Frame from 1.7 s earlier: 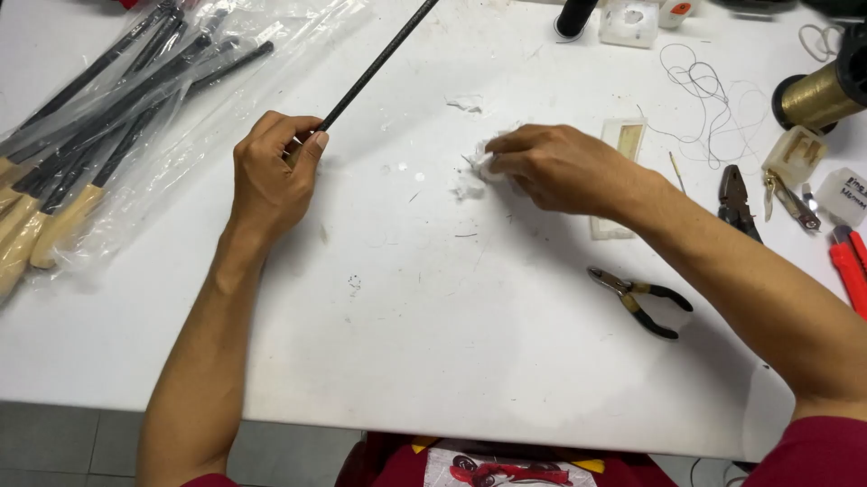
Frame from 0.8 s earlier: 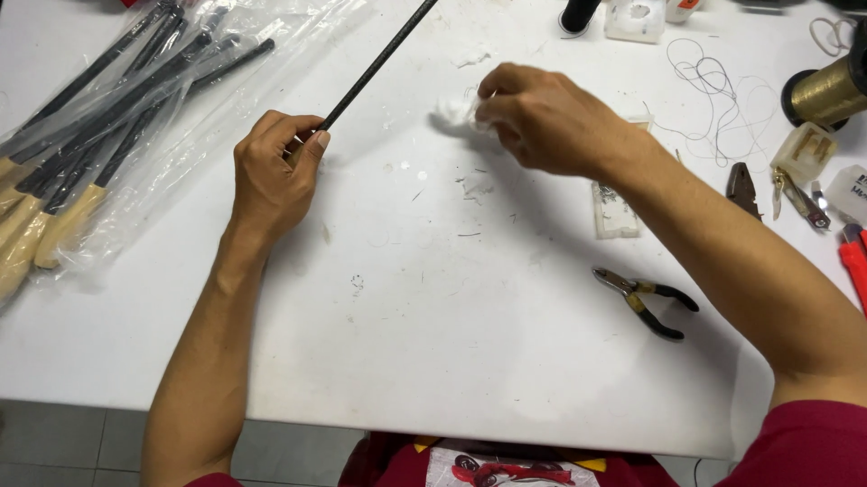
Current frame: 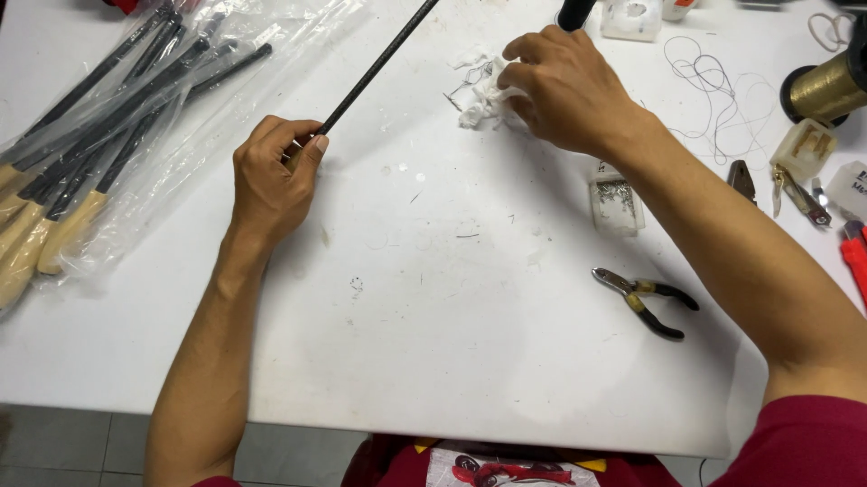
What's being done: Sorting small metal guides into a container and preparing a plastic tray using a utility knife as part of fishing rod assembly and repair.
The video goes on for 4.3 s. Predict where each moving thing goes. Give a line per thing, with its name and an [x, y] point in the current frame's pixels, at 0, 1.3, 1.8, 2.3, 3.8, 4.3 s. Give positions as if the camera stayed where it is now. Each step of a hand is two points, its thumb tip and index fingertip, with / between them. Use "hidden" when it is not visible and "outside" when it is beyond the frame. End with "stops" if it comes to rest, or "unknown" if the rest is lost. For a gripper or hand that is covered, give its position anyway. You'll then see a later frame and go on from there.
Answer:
black rod with wooden handle: [355, 93] [449, 156] [449, 174] [425, 183] [423, 169] [424, 169]
crumpled white tissue scraps: [484, 92] [503, 78] stops
small cutters with black and yellow handles: [638, 294] [638, 294] [638, 294] [638, 294] [633, 285] [679, 260]
left hand: [321, 138]/[321, 131] [378, 184]/[379, 172] [385, 195]/[386, 182] [375, 198]/[380, 184] [409, 179]/[402, 150] [599, 204]/[637, 171]
right hand: [512, 101]/[503, 87] [669, 150]/[673, 98] [667, 176]/[646, 200] [676, 245]/[676, 234] [652, 313]/[652, 283] [697, 286]/[675, 270]

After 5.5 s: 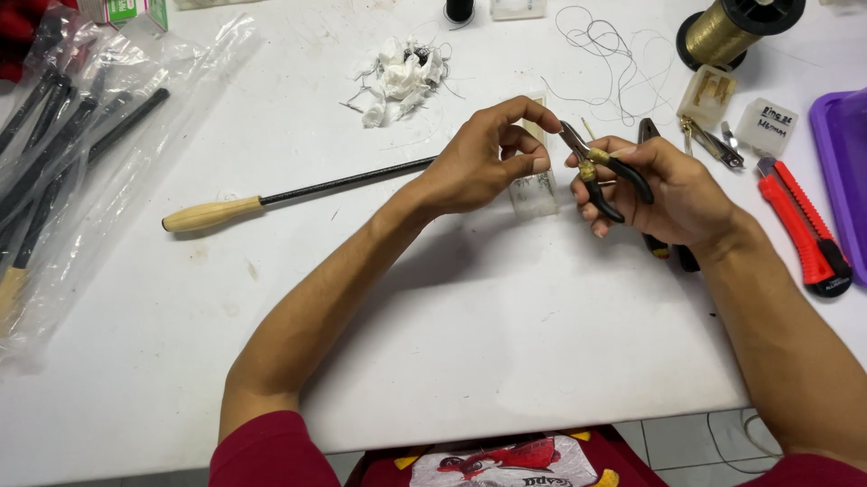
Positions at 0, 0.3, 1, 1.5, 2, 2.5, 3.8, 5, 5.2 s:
small cutters with black and yellow handles: [593, 165] [604, 147] [629, 144] [572, 164] [512, 193] [482, 229] [487, 233] [482, 230] [481, 229]
left hand: [544, 161]/[554, 134] [550, 162]/[566, 129] [572, 155]/[591, 129] [506, 191]/[495, 162] [443, 206]/[433, 184] [448, 209]/[432, 175] [453, 213]/[434, 184] [451, 209]/[426, 180] [451, 210]/[426, 178]
right hand: [621, 155]/[585, 169] [577, 162]/[575, 149] [585, 159]/[600, 141] [523, 176]/[548, 158] [492, 194]/[477, 204] [465, 231]/[441, 234] [475, 230]/[451, 230] stops

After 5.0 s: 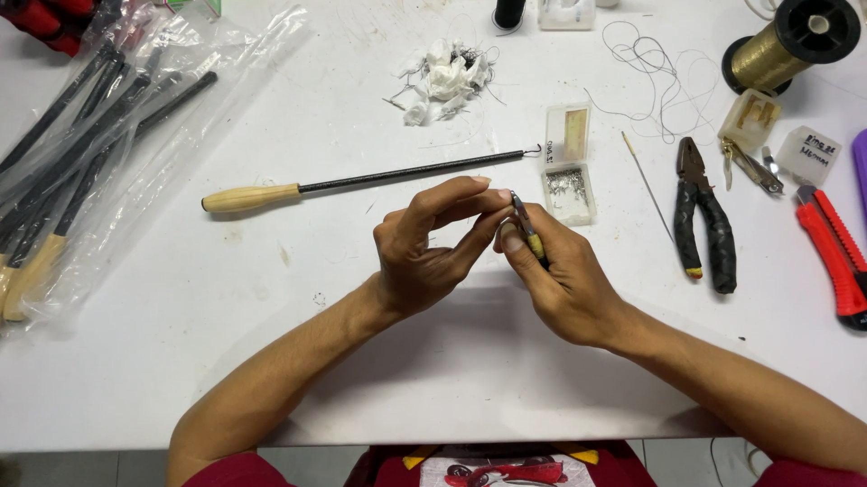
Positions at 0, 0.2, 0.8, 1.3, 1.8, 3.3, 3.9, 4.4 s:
small cutters with black and yellow handles: [530, 234] [530, 233] [531, 234] [533, 234] [539, 236] [528, 251] [593, 224] [600, 218]
left hand: [504, 211]/[488, 180] [504, 212]/[488, 178] [502, 211]/[486, 178] [500, 211]/[484, 178] [505, 214]/[489, 182] [516, 219]/[519, 209] [587, 184]/[584, 182] [596, 179]/[582, 182]
right hand: [515, 233]/[491, 234] [516, 230]/[492, 231] [516, 231]/[492, 230] [512, 222]/[496, 244] [511, 224]/[516, 259] [475, 269]/[513, 285] [548, 224]/[565, 241] [557, 218]/[570, 232]

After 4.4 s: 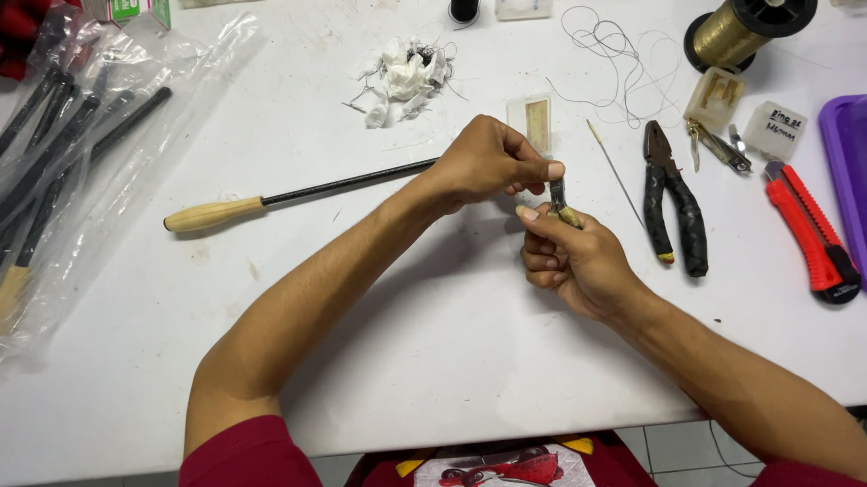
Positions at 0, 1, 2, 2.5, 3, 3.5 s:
small cutters with black and yellow handles: [564, 211] [578, 193] [587, 189] [614, 174] [647, 157] [653, 155]
left hand: [559, 172]/[547, 175] [424, 200]/[431, 191] [468, 202]/[471, 203] [463, 203]/[473, 198] [529, 196]/[546, 187] [520, 176]/[547, 182]
right hand: [521, 214]/[535, 227] [544, 200]/[552, 219] [550, 197]/[557, 214] [574, 176]/[581, 198] [602, 154]/[610, 179] [611, 156]/[629, 177]

